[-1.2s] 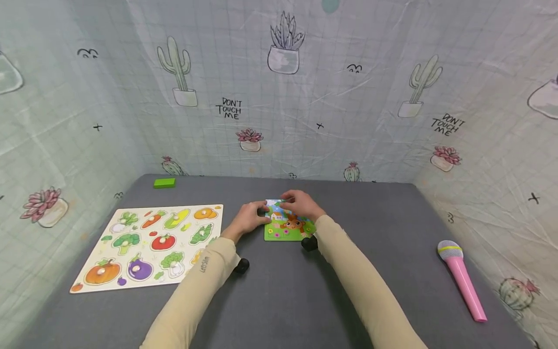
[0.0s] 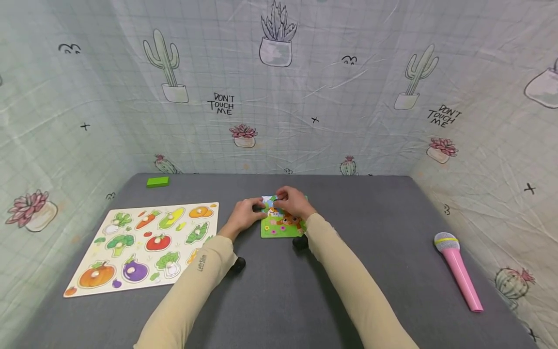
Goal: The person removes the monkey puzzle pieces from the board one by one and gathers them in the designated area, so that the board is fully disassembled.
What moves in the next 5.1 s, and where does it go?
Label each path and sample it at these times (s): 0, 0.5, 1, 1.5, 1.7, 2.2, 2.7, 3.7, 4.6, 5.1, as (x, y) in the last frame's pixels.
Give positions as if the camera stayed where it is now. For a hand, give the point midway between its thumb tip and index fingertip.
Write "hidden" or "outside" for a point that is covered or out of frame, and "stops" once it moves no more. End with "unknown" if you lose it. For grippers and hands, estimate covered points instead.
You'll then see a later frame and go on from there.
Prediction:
corner puzzle piece with green leaves: (270, 202) (270, 199) (309, 189) (322, 194) stops
right hand: (273, 199) (272, 199) (309, 189) (324, 193) (324, 193) (327, 198) (324, 198) (289, 195) (280, 202) (276, 205)

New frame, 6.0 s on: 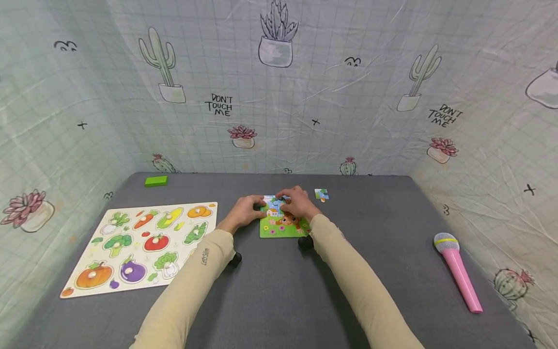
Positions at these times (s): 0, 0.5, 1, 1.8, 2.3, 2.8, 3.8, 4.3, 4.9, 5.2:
puzzle piece with sky and monkey tail: (280, 202) (282, 203) (283, 204) (290, 202) (315, 192) (338, 195) stops
right hand: (276, 203) (281, 204) (281, 202) (292, 197) (318, 190) (343, 191) (342, 193) stops

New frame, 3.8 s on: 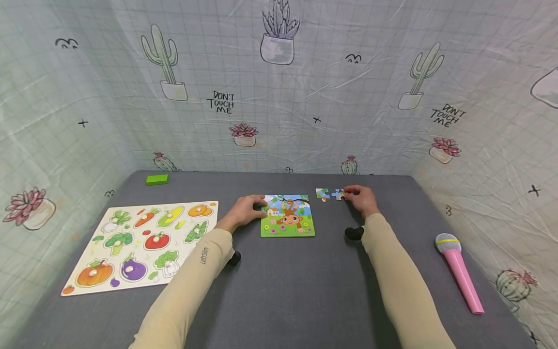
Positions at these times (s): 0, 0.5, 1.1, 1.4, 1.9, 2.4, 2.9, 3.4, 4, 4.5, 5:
right hand: (343, 193) (344, 197) (343, 196) (344, 196) (335, 189) (301, 197) (298, 204) (294, 209) stops

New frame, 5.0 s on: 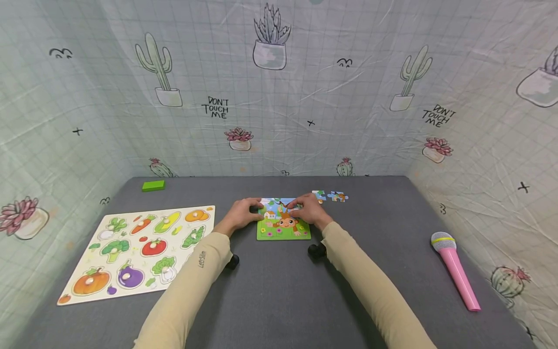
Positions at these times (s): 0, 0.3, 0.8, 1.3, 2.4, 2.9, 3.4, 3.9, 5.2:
corner puzzle piece with tree branch: (295, 206) (295, 206) (293, 205) (293, 204) (354, 193) (359, 197) stops
right hand: (288, 212) (288, 213) (286, 212) (288, 208) (355, 192) (360, 196) (361, 198) (360, 199) (278, 206)

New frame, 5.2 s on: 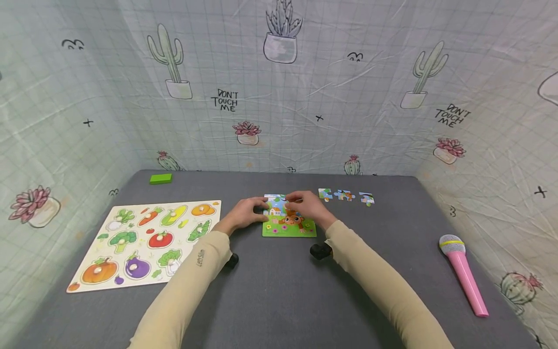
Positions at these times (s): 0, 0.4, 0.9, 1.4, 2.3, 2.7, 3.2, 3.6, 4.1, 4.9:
puzzle piece with little house: (273, 213) (273, 213) (273, 213) (273, 213) (273, 213) (273, 212) (276, 211) (278, 212) (294, 208) (335, 206)
right hand: (284, 203) (276, 210) (276, 213) (276, 213) (275, 213) (272, 213) (274, 211) (280, 210) (293, 206) (334, 205)

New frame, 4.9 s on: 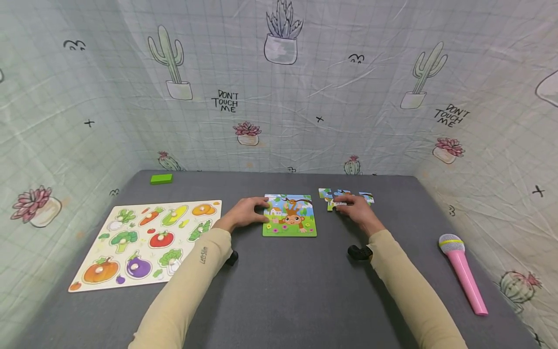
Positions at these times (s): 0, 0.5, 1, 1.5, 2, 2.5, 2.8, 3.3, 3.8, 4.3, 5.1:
right hand: (334, 205) (327, 206) (329, 208) (329, 208) (324, 205) (291, 205) (288, 208) (285, 213) stops

